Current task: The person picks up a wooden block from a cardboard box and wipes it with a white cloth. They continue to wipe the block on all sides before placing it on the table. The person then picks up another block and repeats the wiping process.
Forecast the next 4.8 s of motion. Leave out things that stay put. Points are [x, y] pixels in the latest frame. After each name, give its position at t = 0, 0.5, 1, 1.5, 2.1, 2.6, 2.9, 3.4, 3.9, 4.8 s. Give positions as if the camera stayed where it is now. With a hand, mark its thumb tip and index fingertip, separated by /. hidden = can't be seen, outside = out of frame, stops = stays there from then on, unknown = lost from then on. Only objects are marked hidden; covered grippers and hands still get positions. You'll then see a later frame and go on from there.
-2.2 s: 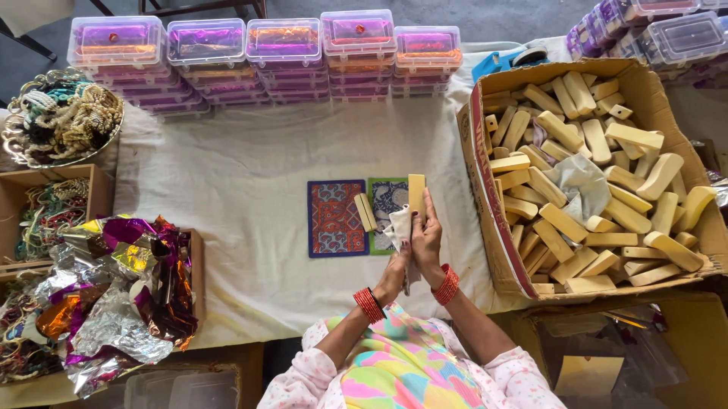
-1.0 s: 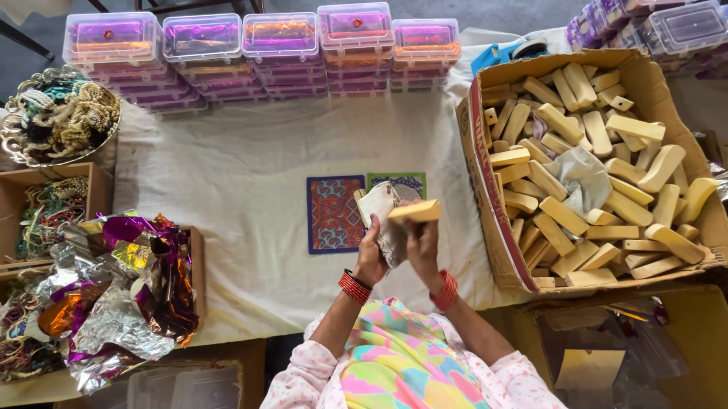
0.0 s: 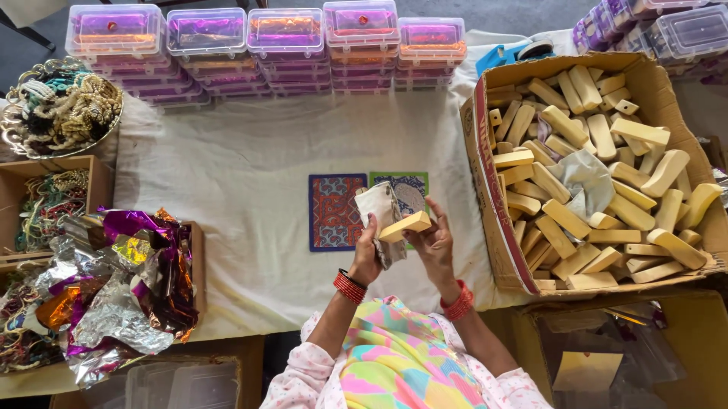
white cloth: [380, 214] [380, 212] [381, 208] [380, 209] [382, 207] [403, 219] [367, 191] [368, 194] [389, 206] [390, 213]
pale wooden block: [405, 226] [415, 223] [401, 235] [402, 213] [399, 201] [420, 184] [389, 225] [390, 224] [408, 204] [410, 205]
left hand: [370, 215]/[390, 211] [371, 219]/[393, 215] [370, 219]/[391, 220] [386, 223]/[405, 220] [392, 221]/[405, 209] [410, 234]/[424, 226] [368, 206]/[394, 209] [371, 211]/[396, 212] [398, 220]/[409, 209] [389, 225]/[408, 219]
right hand: [407, 231]/[426, 199] [407, 228]/[408, 216] [394, 241]/[395, 228] [404, 227]/[413, 206] [402, 213]/[411, 193] [425, 195]/[433, 176] [390, 240]/[401, 216] [393, 236]/[403, 215] [412, 219]/[423, 201] [407, 224]/[420, 197]

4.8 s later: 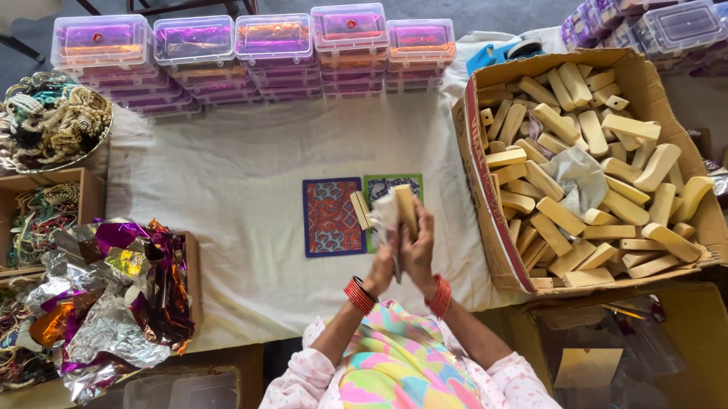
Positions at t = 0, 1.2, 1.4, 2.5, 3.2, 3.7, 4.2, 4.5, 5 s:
white cloth: [386, 216] [392, 224] [395, 220] [392, 225] [393, 229] [372, 201] [361, 201] [401, 233] [388, 219]
pale wooden block: [405, 208] [413, 200] [411, 198] [410, 194] [433, 193] [394, 218] [380, 242] [420, 194] [407, 205]
left hand: [385, 228]/[405, 221] [392, 236]/[404, 226] [399, 234]/[417, 236] [395, 239]/[410, 228] [390, 232]/[408, 225] [371, 217]/[394, 218] [357, 214]/[382, 215] [400, 241]/[416, 232] [387, 234]/[401, 228]
right hand: [403, 227]/[415, 199] [409, 215]/[424, 187] [415, 210]/[423, 186] [413, 213]/[421, 185] [426, 201]/[445, 177] [393, 242]/[400, 216] [380, 263]/[385, 236] [417, 212]/[428, 188] [404, 228]/[413, 202]

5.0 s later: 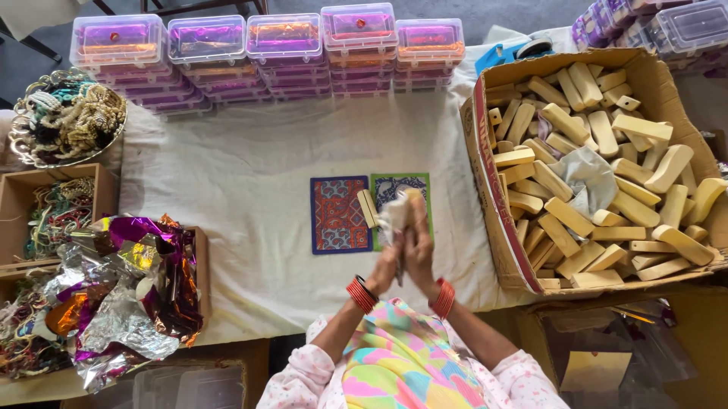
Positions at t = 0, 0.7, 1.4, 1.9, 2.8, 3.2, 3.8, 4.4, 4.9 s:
white cloth: [392, 218] [335, 234] [332, 243] [356, 205] [392, 231] [378, 217] [376, 223] [376, 221] [367, 210]
pale wooden block: [412, 204] [433, 224] stops
pale wooden block: [367, 208] [367, 208] [361, 207] [369, 240] [402, 199] [392, 214] [392, 211] [393, 211] [377, 233]
left hand: [392, 233]/[405, 228] [319, 232]/[340, 222] [319, 238]/[338, 226] [356, 217]/[380, 220] [398, 240]/[416, 234] [376, 230]/[395, 224] [375, 231]/[398, 231] [373, 230]/[395, 222] [355, 218]/[382, 215]
right hand: [409, 227]/[418, 201] [384, 220]/[382, 196] [364, 225]/[359, 186] [375, 242]/[379, 216] [403, 202]/[408, 179] [393, 228]/[401, 197] [391, 225]/[400, 194] [393, 224]/[401, 196] [384, 255]/[385, 228]

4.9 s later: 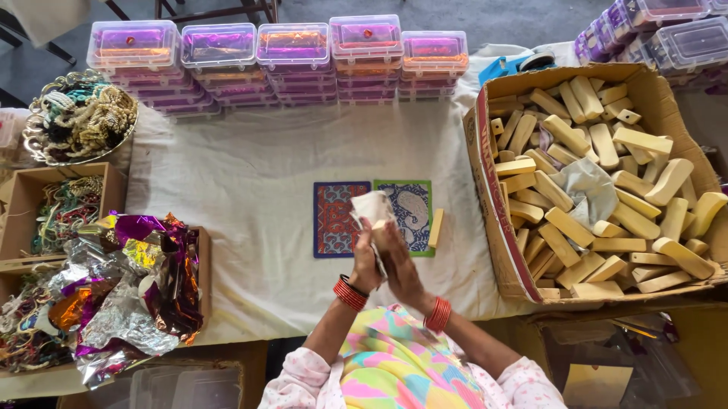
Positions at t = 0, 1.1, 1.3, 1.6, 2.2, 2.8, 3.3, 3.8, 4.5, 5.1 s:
white cloth: [372, 212] [395, 229] [365, 206] [405, 236] [408, 238] [407, 235] [394, 223] [380, 205] [408, 232] [405, 230]
pale wooden block: [381, 232] [408, 205] [385, 244] [415, 200] [420, 199] [419, 198] [409, 208] [392, 227] [429, 203] [425, 203]
left hand: [360, 220]/[387, 218] [397, 242]/[415, 234] [363, 218]/[393, 220] [401, 246]/[419, 238] [407, 246]/[425, 243] [405, 246]/[422, 240] [393, 237]/[406, 224] [378, 222]/[400, 233] [404, 247]/[422, 234] [401, 245]/[415, 235]
right hand: [387, 256]/[389, 230] [409, 218]/[417, 193] [388, 256]/[396, 226] [414, 207]/[425, 181] [419, 211]/[429, 187] [419, 214]/[429, 186] [412, 227]/[419, 199] [399, 248]/[406, 219] [424, 219]/[441, 190] [418, 222]/[436, 191]

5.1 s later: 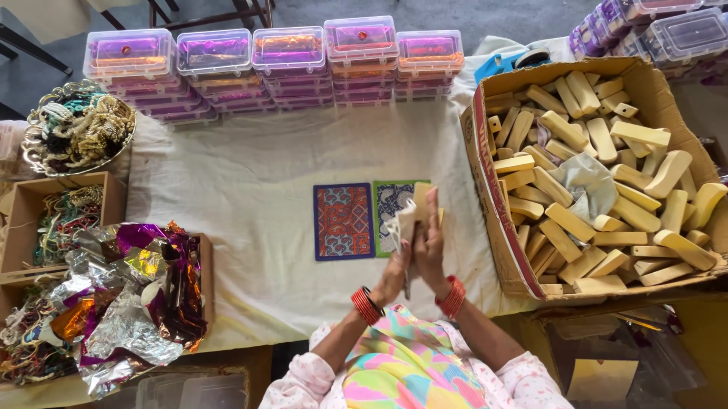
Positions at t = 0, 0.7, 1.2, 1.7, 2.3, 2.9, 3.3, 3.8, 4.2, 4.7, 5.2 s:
white cloth: [403, 229] [409, 239] [383, 213] [376, 201] [379, 198] [382, 201] [391, 229] [382, 223] [384, 220] [389, 232] [390, 234]
pale wooden block: [422, 202] [427, 196] [402, 219] [393, 240] [398, 237] [401, 235] [432, 211] [414, 224] [413, 226] [416, 217] [421, 214]
left hand: [400, 244]/[413, 234] [403, 250]/[421, 247] [383, 230]/[401, 222] [374, 217]/[399, 228] [380, 214]/[405, 219] [384, 220]/[407, 223] [374, 221]/[402, 215] [375, 223]/[403, 219] [376, 220]/[407, 220] [377, 226]/[404, 222] [376, 229]/[402, 225]
right hand: [415, 220]/[432, 190] [422, 215]/[442, 184] [400, 239]/[415, 209] [394, 260]/[406, 229] [397, 257]/[407, 231] [399, 257]/[410, 231] [426, 220]/[440, 199] [407, 230]/[414, 213] [407, 232]/[408, 220] [411, 221]/[408, 211] [414, 219]/[414, 208]

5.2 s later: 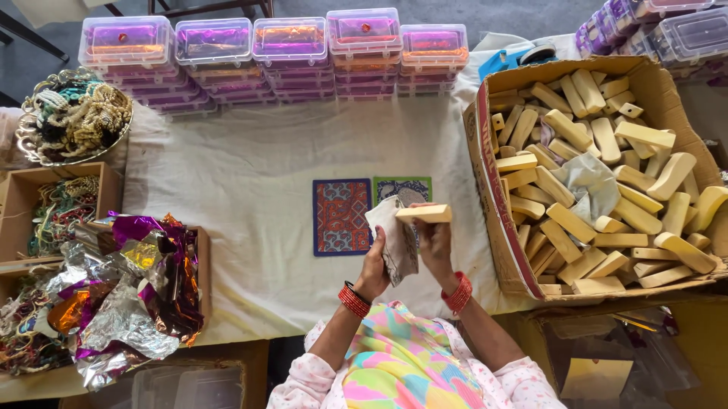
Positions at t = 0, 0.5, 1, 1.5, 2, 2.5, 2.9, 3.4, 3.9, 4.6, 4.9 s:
white cloth: [391, 233] [392, 236] [380, 219] [383, 233] [387, 237] [383, 220] [385, 220] [383, 213] [372, 199] [394, 219] [375, 198]
pale wooden block: [423, 214] [432, 210] [406, 235] [422, 224] [421, 225] [402, 243] [417, 208] [403, 215] [391, 229] [411, 199] [394, 226]
left hand: [378, 227]/[403, 223] [375, 230]/[401, 226] [368, 224]/[391, 222] [368, 228]/[393, 221] [367, 229]/[393, 221] [372, 224]/[410, 226] [384, 230]/[396, 225] [377, 230]/[400, 223] [364, 218]/[392, 213] [385, 232]/[402, 220] [371, 218]/[391, 206]
right hand: [416, 219]/[416, 208] [425, 215]/[428, 202] [406, 242]/[420, 210] [411, 228]/[415, 216] [412, 230]/[412, 219] [400, 246]/[399, 232] [411, 218]/[414, 209] [404, 232]/[413, 211] [398, 244]/[408, 217] [413, 216]/[426, 189] [400, 243]/[411, 215]

